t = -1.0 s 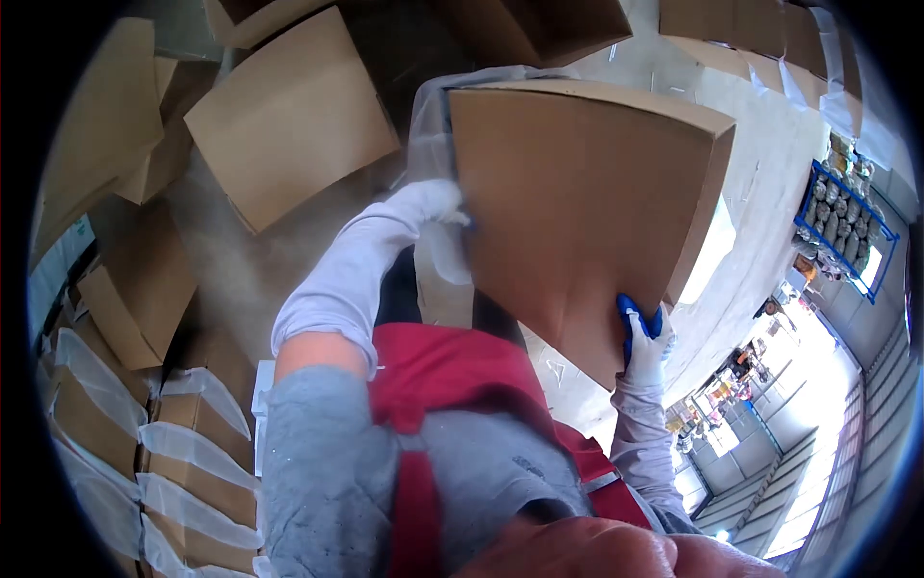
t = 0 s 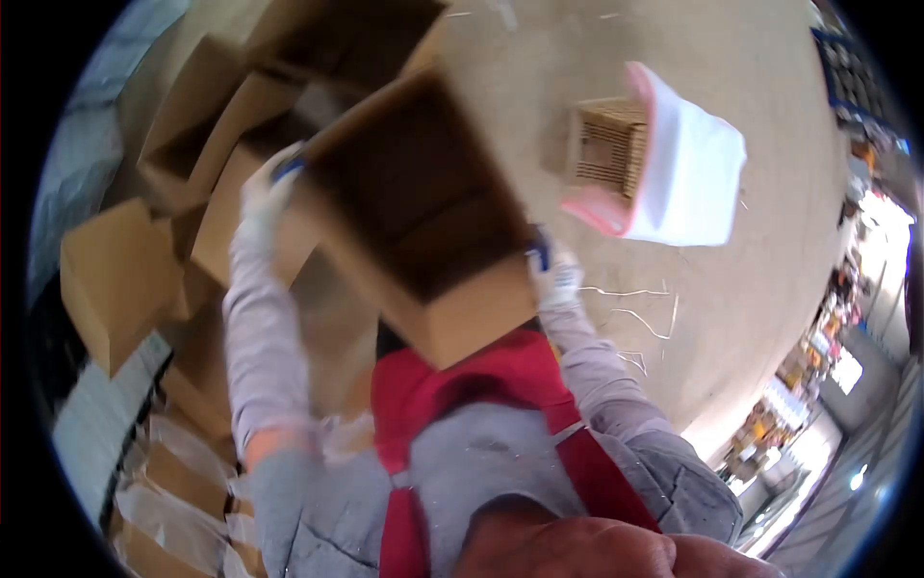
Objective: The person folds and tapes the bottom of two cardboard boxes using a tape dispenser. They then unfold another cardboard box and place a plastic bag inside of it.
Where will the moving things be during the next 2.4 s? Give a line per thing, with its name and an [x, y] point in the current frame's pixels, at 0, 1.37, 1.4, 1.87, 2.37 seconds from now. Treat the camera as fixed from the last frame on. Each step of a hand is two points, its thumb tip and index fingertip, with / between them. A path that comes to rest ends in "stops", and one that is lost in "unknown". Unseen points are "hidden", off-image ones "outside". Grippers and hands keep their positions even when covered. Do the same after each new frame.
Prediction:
white plastic bag with pink edge: [681, 166] [515, 235] [466, 259] [386, 260] [434, 236]
left hand: [298, 171]/[298, 150] [397, 336]/[383, 297] [339, 356]/[327, 316] [387, 316]/[395, 302] [393, 305]/[398, 294]
right hand: [532, 252]/[541, 226] [576, 207]/[610, 159] [538, 214]/[569, 163] [453, 259]/[454, 231] [556, 197]/[529, 187]

